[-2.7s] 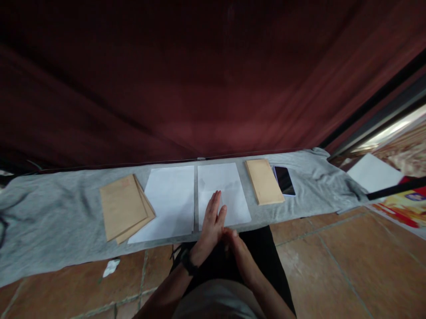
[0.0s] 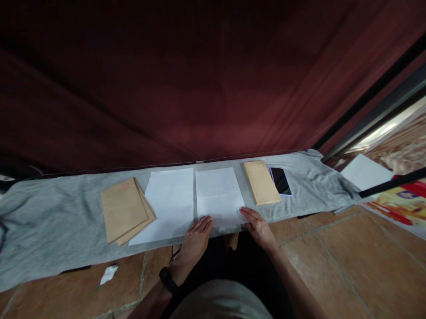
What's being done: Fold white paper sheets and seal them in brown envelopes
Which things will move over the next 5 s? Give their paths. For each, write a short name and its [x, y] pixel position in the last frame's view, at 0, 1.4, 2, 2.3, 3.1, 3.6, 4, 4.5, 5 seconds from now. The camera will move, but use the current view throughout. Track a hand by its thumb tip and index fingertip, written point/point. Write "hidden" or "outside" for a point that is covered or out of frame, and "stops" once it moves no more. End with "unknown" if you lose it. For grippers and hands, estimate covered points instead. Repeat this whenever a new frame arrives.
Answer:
white paper sheet: [219, 197] [220, 192] [218, 189] stops
left hand: [205, 231]/[215, 224] [199, 203]/[199, 211] [199, 194]/[198, 202] [199, 191]/[198, 198] [198, 191]/[196, 195] [199, 190]/[196, 193] stops
right hand: [247, 222]/[239, 212] [242, 199]/[242, 203] [239, 192]/[241, 188] [239, 190]/[240, 186] [237, 188]/[239, 184] [237, 188]/[240, 184] [237, 188]/[239, 184] [235, 186]/[237, 179] [211, 198]/[212, 186]

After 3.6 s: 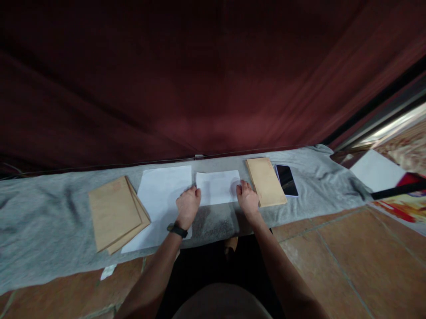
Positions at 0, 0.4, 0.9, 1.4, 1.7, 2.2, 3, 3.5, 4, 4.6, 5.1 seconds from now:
left hand: [198, 191]/[195, 193] [198, 191]/[195, 193] [198, 191]/[195, 191] [198, 191]/[195, 191] [207, 189]/[205, 183] [218, 195]/[213, 182] [217, 197]/[213, 183] [217, 195]/[215, 183] [219, 189]/[216, 177] [218, 201]/[214, 188] [217, 210]/[217, 193]
right hand: [239, 188]/[242, 183] [239, 187]/[242, 183] [237, 186]/[239, 178] [211, 199]/[212, 186] [213, 198]/[212, 185] [216, 199]/[214, 185] [233, 193]/[238, 182] [224, 196]/[226, 184] [226, 195]/[227, 184] [226, 195]/[227, 183] [212, 194]/[212, 183]

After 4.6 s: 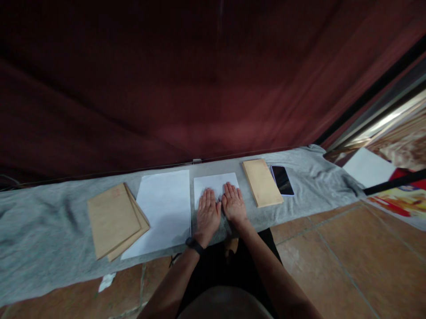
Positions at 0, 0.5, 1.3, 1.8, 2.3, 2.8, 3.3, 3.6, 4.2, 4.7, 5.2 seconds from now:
left hand: [217, 204]/[212, 191] [216, 212]/[215, 196] [218, 209]/[215, 195] [216, 209]/[212, 194] [212, 212]/[204, 198] [227, 197]/[221, 185] [210, 188]/[202, 178] [211, 197]/[206, 185] [218, 211]/[218, 195] [220, 209]/[217, 195] [221, 209]/[217, 195]
right hand: [224, 198]/[225, 186] [210, 197]/[210, 186] [228, 192]/[233, 181] [223, 207]/[226, 193] [230, 208]/[236, 194] [230, 208]/[236, 194] [230, 208]/[236, 194] [230, 208]/[236, 194] [214, 207]/[212, 194] [223, 201]/[226, 188] [226, 196]/[230, 184]

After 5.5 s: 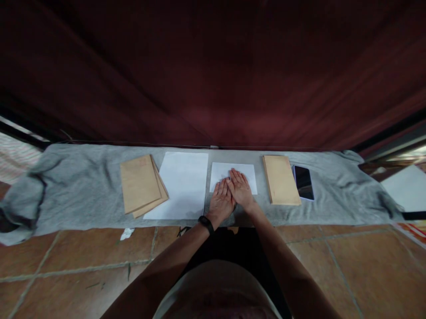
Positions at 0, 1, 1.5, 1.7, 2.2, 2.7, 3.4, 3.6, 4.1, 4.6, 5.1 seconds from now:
left hand: [234, 197]/[231, 182] [233, 196]/[231, 182] [232, 196]/[231, 182] [233, 195]/[230, 182] [233, 194]/[230, 181] [237, 180]/[231, 168] [227, 193]/[223, 179] [230, 204]/[230, 189] [228, 203]/[228, 189] [229, 203]/[224, 187] [238, 190]/[235, 177]
right hand: [228, 182]/[230, 172] [243, 181]/[248, 172] [236, 190]/[241, 179] [239, 188]/[247, 179] [245, 189]/[253, 180] [244, 189]/[253, 180] [245, 189]/[253, 180] [243, 190]/[249, 179] [233, 197]/[237, 185] [244, 197]/[253, 186] [244, 198]/[253, 186]

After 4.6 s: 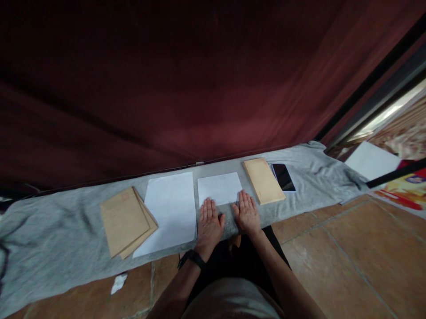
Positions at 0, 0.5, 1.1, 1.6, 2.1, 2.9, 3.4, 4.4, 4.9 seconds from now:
white paper sheet: [220, 190] [220, 190] [219, 190] [221, 187] [214, 181] [220, 193] stops
left hand: [221, 216]/[213, 201] [227, 200]/[222, 189] [222, 203]/[212, 191] [226, 206]/[218, 191] unknown
right hand: [234, 206]/[240, 193] [234, 206]/[240, 193] [240, 193]/[241, 188] [238, 189]/[236, 194] [240, 189]/[237, 183] [241, 197]/[243, 188] [243, 196]/[242, 187] [222, 202]/[222, 192] [222, 202]/[221, 192]

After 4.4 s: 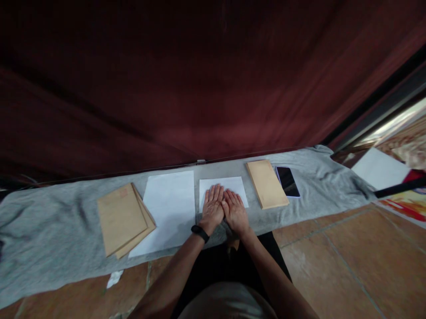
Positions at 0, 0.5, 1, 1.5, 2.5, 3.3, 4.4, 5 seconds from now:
left hand: [223, 201]/[223, 188] [219, 192]/[217, 181] [214, 200]/[208, 188] [219, 217]/[221, 202] [221, 216]/[219, 200] [220, 218]/[221, 201] [222, 215]/[219, 200] [221, 216]/[223, 201]
right hand: [224, 204]/[223, 194] [223, 204]/[223, 193] [223, 204]/[224, 193] [221, 205]/[222, 194] [230, 194]/[234, 182] [219, 218]/[220, 203] [238, 216]/[244, 200] [226, 220]/[226, 206]

